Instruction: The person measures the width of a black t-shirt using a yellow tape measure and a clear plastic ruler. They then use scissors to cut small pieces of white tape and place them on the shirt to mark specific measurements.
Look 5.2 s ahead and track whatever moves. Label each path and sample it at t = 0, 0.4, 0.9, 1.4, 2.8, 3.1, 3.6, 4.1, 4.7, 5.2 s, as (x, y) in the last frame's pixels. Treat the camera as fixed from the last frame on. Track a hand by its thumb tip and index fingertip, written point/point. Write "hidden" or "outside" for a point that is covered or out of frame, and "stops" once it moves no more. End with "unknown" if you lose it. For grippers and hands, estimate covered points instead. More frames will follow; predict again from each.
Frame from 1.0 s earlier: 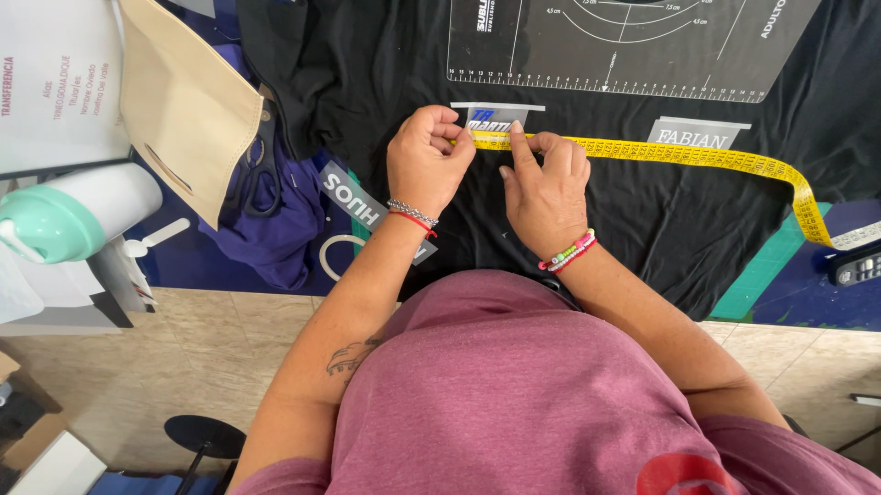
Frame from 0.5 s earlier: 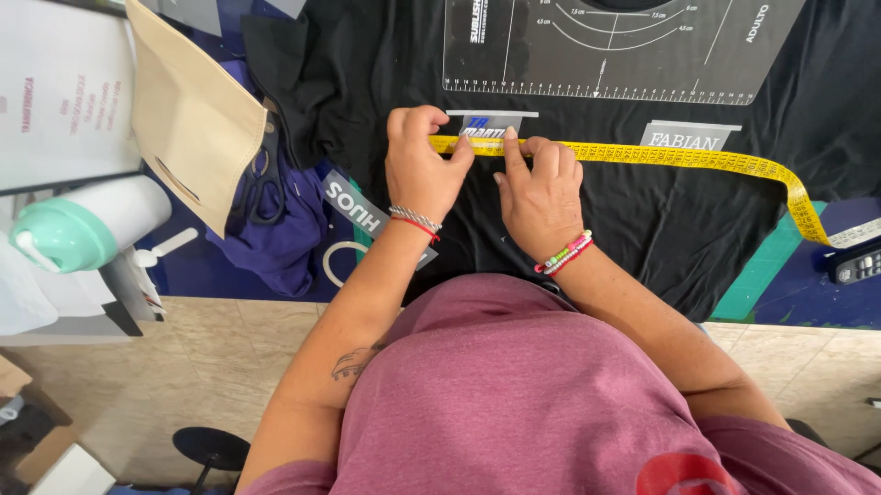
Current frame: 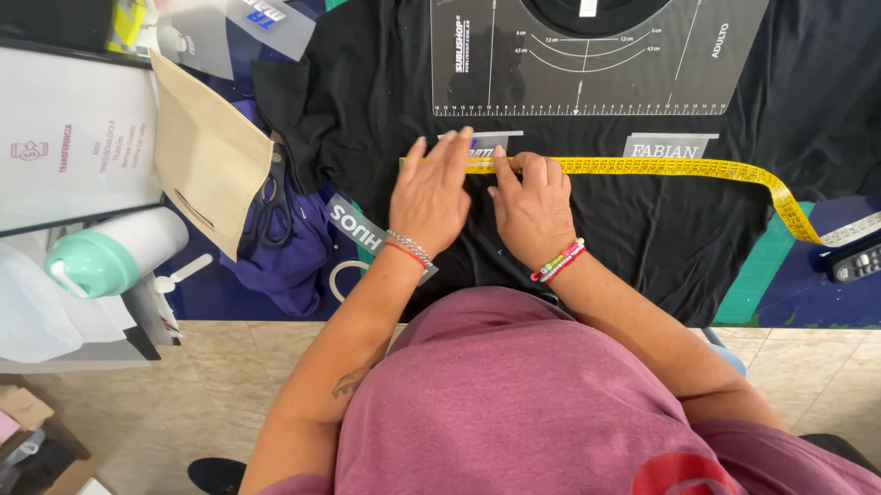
yellow tape measure: (650, 166) (651, 167) (647, 165) (649, 167) (643, 180) (643, 180) (648, 181) (650, 188) (639, 165) (645, 165)
left hand: (457, 183)/(468, 132) (472, 191)/(485, 142) (464, 194)/(471, 145) (470, 186)/(470, 134) (470, 216)/(468, 160) (477, 222)/(470, 164) (479, 218)/(484, 171) (447, 211)/(436, 214) (429, 168)/(427, 166) (428, 166)/(426, 165)
right hand: (496, 188)/(498, 151) (488, 191)/(499, 150) (488, 191)/(497, 149) (518, 165)/(515, 131) (481, 200)/(476, 158) (476, 200)/(476, 157) (601, 197)/(610, 162) (718, 199)/(743, 177) (748, 157)/(750, 156) (735, 165)/(757, 165)

